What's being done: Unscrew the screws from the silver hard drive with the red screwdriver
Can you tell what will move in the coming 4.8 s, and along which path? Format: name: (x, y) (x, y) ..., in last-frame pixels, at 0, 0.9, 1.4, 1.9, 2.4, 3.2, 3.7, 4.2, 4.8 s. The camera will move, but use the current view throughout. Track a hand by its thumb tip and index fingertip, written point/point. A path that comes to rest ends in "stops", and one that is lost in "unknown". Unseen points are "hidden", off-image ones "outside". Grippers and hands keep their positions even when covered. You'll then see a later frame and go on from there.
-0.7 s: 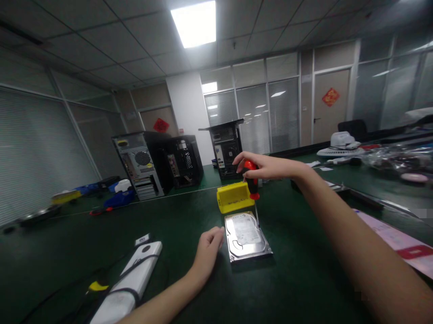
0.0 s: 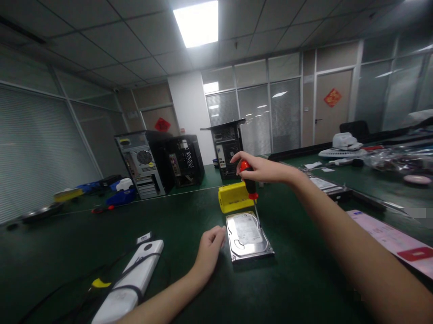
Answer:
right hand: (241, 176)/(233, 165) (239, 175)/(244, 171) (242, 174)/(249, 173) (249, 177)/(248, 168) (247, 177)/(248, 169) (246, 180)/(234, 172) (242, 181)/(243, 171) stops

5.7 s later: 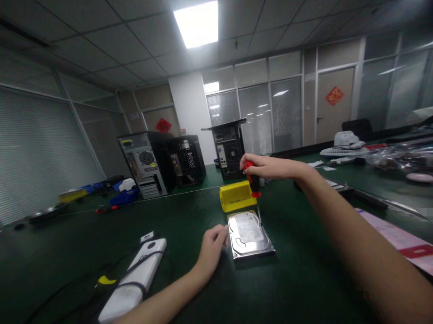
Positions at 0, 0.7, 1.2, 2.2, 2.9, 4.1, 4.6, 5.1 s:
right hand: (244, 172)/(242, 171) (244, 177)/(240, 160) (237, 177)/(240, 175) (242, 173)/(240, 169) (246, 172)/(239, 164) (252, 179)/(247, 165) (251, 171)/(245, 162) (251, 176)/(245, 159)

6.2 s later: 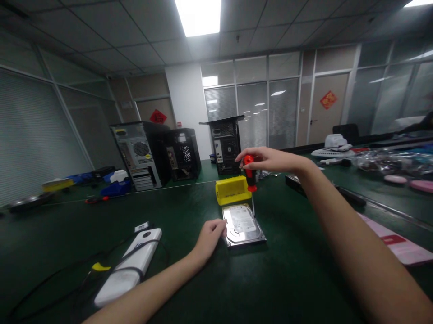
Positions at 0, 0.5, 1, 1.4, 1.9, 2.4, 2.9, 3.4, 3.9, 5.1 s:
left hand: (227, 219)/(224, 238) (232, 222)/(229, 241) (232, 223)/(230, 243) (244, 245)/(239, 235) (243, 245)/(239, 236) stops

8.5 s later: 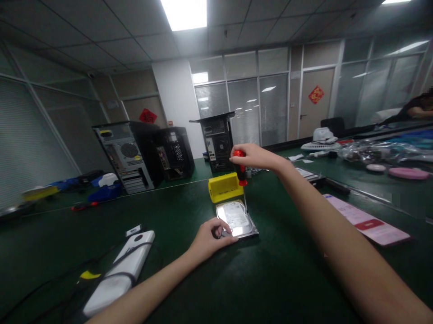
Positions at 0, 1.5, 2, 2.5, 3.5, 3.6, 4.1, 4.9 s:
right hand: (231, 161)/(233, 161) (227, 159)/(230, 161) (233, 163)/(228, 158) (229, 162)/(227, 158) (226, 162)/(224, 156) (227, 160)/(223, 153) (233, 161)/(233, 151) (231, 162)/(226, 156)

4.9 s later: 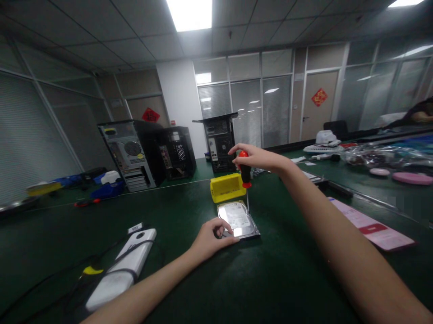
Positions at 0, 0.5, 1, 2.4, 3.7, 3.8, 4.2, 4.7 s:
right hand: (234, 163)/(229, 156) (238, 163)/(232, 150) (236, 161)/(229, 153) (228, 151)/(235, 155) (230, 158)/(236, 161) (230, 159)/(236, 160) (230, 156)/(239, 155) (232, 154)/(227, 160)

